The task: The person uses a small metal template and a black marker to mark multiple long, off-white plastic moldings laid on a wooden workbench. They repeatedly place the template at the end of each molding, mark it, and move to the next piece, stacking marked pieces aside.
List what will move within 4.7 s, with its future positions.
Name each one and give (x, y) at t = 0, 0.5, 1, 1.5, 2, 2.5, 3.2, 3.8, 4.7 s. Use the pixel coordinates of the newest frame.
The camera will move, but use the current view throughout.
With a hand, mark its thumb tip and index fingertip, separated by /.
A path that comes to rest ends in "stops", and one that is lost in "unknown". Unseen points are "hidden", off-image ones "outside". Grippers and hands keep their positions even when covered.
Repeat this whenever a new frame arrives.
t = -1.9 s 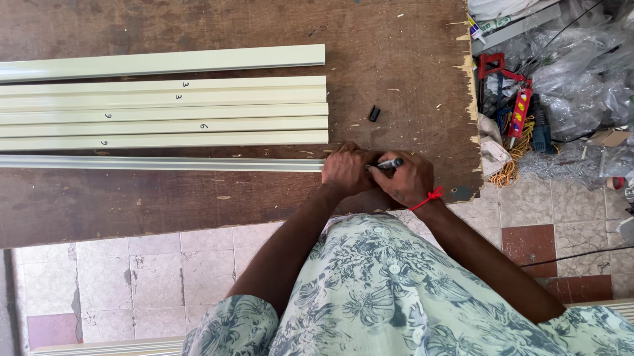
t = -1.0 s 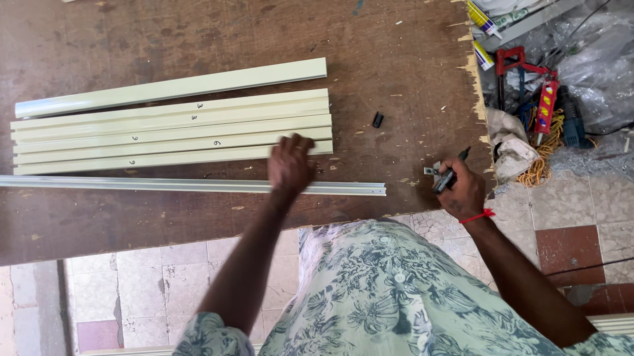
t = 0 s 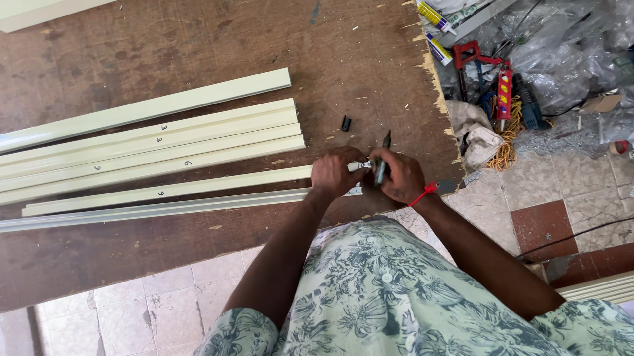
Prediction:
black marker: (382, 161) (395, 160) (386, 159) (390, 157) (423, 165) (386, 161) (415, 157) (398, 160) (388, 163)
small metal template: (365, 165) (366, 166) (359, 166) (365, 167) (403, 160) (371, 159) (376, 164) (372, 165) (365, 166)
off-white molding numbered 6: (196, 189) (191, 187) (180, 190) (176, 196) (209, 195) stops
off-white molding numbered 6: (145, 170) (145, 170) (145, 170) (145, 170) (143, 171) (205, 178) (206, 177) (202, 179) (200, 179)
left hand: (366, 172)/(362, 161) (364, 172)/(363, 162) (362, 173)/(362, 163) (361, 173)/(363, 163) (304, 167)/(304, 146) (358, 169)/(355, 155) (373, 171)/(371, 162) (370, 171)/(370, 163) (367, 171)/(367, 160)
right hand: (373, 168)/(375, 153) (379, 161)/(381, 158) (376, 168)/(373, 158) (374, 156)/(375, 149) (408, 165)/(414, 152) (381, 164)/(381, 148) (397, 153)/(393, 144) (382, 162)/(386, 158) (376, 166)/(377, 157)

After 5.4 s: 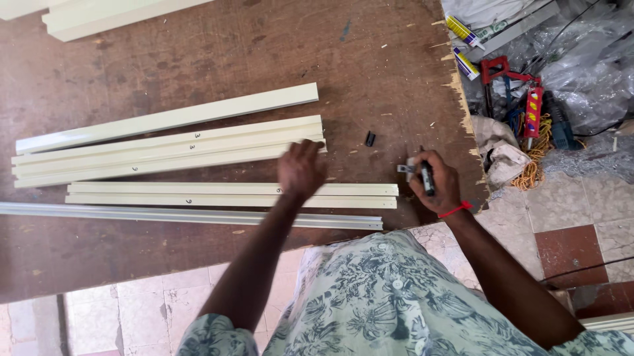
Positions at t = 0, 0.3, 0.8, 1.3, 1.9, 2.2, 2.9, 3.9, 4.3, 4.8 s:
black marker: (427, 176) (382, 161) (402, 177) (418, 174) (402, 175) (405, 171) (398, 182) (431, 176) (429, 177) (425, 171)
small metal template: (406, 168) (366, 158) (384, 172) (385, 172) (379, 174) (379, 175) (384, 176) (417, 168) (415, 168) (410, 163)
off-white molding numbered 6: (170, 164) (175, 175) (220, 180) (217, 178) (215, 178) (214, 180) (215, 183) (223, 187) stops
off-white molding numbered 3: (168, 150) (168, 150) (168, 150) (168, 150) (168, 150) (168, 150) (168, 150) (187, 152) (184, 157) (187, 162)
off-white molding numbered 3: (166, 139) (166, 139) (166, 139) (166, 139) (166, 139) (166, 139) (166, 139) (187, 142) (184, 146) (185, 147)
left hand: (322, 164)/(319, 146) (299, 163)/(295, 152) (364, 181)/(364, 166) (385, 179)/(384, 169) (381, 180)/(381, 171) (381, 181)/(380, 171) (378, 183)/(380, 166) (343, 138)/(342, 143) (341, 125)/(346, 113) (319, 153)/(321, 138)
right hand: (411, 174)/(416, 159) (375, 156)/(373, 145) (395, 178)/(394, 162) (403, 167)/(401, 159) (393, 177)/(393, 168) (391, 176)/(391, 166) (392, 185)/(397, 169) (422, 176)/(429, 161) (421, 176)/(428, 161) (415, 170)/(422, 156)

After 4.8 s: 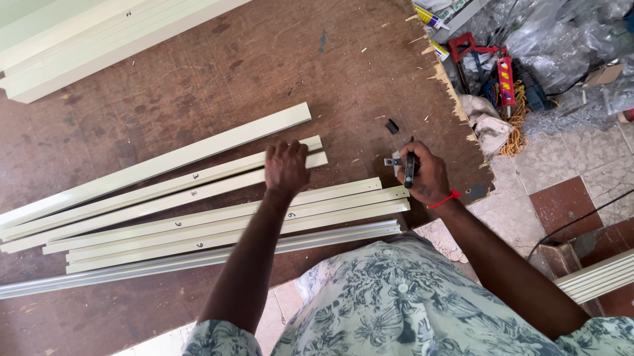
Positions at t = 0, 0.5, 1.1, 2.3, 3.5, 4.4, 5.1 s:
black marker: (409, 167) (374, 165) (386, 155) (384, 163) (399, 143) (378, 149) (393, 155)
small metal template: (393, 161) (360, 162) (360, 162) (371, 161) (365, 153) (360, 156) (376, 153)
off-white molding numbered 3: (169, 200) (200, 199) (195, 198) (199, 203) (202, 206) stops
off-white molding numbered 3: (164, 185) (163, 183) (163, 183) (163, 183) (202, 183) (199, 185) (206, 189)
left hand: (303, 165)/(302, 150) (365, 166)/(360, 157) (362, 168)/(359, 160) (364, 172)/(361, 156) (366, 159)/(364, 150) (364, 162)/(361, 152) (359, 162)/(361, 152)
right hand: (399, 168)/(404, 153) (373, 169)/(369, 151) (372, 162)/(375, 154) (377, 167)/(380, 150) (381, 146)/(384, 145) (371, 158)/(368, 147) (382, 160)/(384, 147)

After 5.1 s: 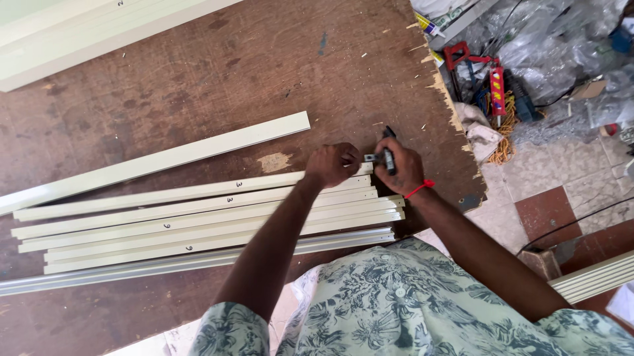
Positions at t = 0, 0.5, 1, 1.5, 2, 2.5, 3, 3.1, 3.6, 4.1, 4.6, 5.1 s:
black marker: (388, 159) (414, 154) (386, 146) (407, 139) (383, 139) (383, 136) (378, 153) (386, 148) (394, 146) (385, 153) stops
small metal template: (371, 157) (395, 153) (371, 142) (367, 146) (362, 147) (361, 147) (365, 148) (372, 145) (381, 143) (373, 149) (369, 149) (363, 150)
off-white molding numbered 3: (148, 163) (175, 164) (205, 172) (198, 171) (191, 171) (190, 173) (188, 177) (196, 173) stops
left hand: (354, 165)/(356, 156) (324, 155)/(327, 128) (368, 154)/(364, 135) (366, 151)/(365, 142) (365, 153)/(363, 142) (364, 152)/(364, 142) (369, 155)/(366, 141) (357, 160)/(353, 137) (343, 165)/(345, 139) (342, 164)/(342, 147) stops
right hand: (377, 165)/(379, 151) (401, 162)/(404, 147) (380, 150)/(381, 134) (388, 138)/(388, 138) (378, 147)/(377, 137) (371, 147)/(375, 138) (381, 153)/(380, 138) (381, 150)/(385, 135) (386, 149)/(394, 134) (379, 155)/(384, 140) (376, 158)/(374, 145) (372, 153)/(373, 140)

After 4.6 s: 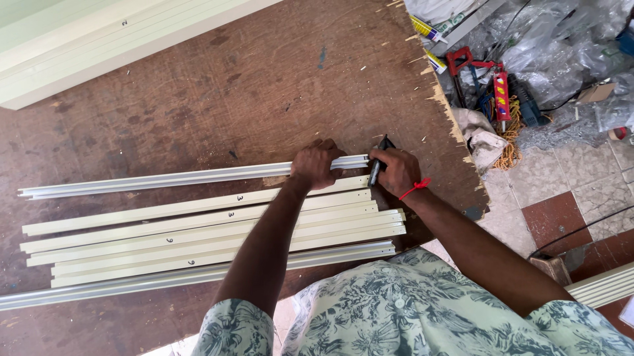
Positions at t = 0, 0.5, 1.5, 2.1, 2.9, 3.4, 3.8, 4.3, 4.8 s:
black marker: (377, 164) (380, 161) (380, 152) (370, 154) (405, 150) (405, 161) (395, 162) (385, 167) (402, 158)
small metal template: (369, 158) (363, 159) (361, 159) (359, 158) (390, 144) (388, 156) (381, 158) (360, 163) (366, 165)
off-white molding numbered 3: (199, 206) (199, 206) (199, 206) (199, 206) (199, 206) (201, 191) (199, 186) stops
left hand: (342, 173)/(343, 159) (341, 174)/(342, 159) (363, 164)/(366, 145) (360, 165)/(358, 151) (325, 149)/(334, 127) (345, 168)/(331, 158) (337, 174)/(341, 156) (364, 177)/(358, 148) (377, 178)/(368, 154)
right hand: (376, 167)/(374, 154) (372, 161)/(372, 149) (367, 157)/(370, 150) (365, 161)/(364, 150) (396, 151)/(401, 137) (397, 163)/(399, 148) (389, 166)/(390, 151) (378, 170)/(374, 153) (381, 158)/(383, 157)

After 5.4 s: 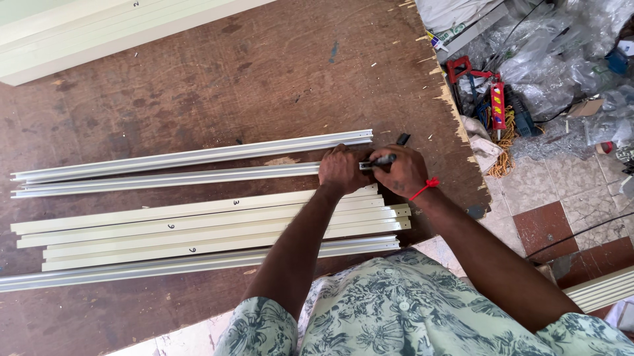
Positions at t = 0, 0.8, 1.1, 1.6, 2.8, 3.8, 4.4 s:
black marker: (380, 161) (384, 166) (418, 162) (422, 165) (394, 170) (384, 168) (398, 158)
small metal template: (366, 165) (369, 162) (405, 156) (407, 159) (372, 168) stops
off-white molding numbered 3: (199, 208) (199, 208) (199, 208) (202, 206) (208, 186) (199, 186) (199, 189)
off-white molding numbered 3: (196, 180) (199, 176) (194, 173) (198, 166) stops
left hand: (379, 179)/(371, 152) (370, 173)/(370, 150) (335, 158)/(328, 117) (350, 190)/(343, 171) (380, 181)/(373, 153) (376, 182)/(371, 162) (376, 185)/(370, 159)
right hand: (376, 166)/(376, 157) (378, 169)/(382, 154) (407, 163)/(415, 149) (412, 168)/(419, 152) (386, 174)/(383, 158) (380, 174)/(377, 164) (379, 161)/(380, 152)

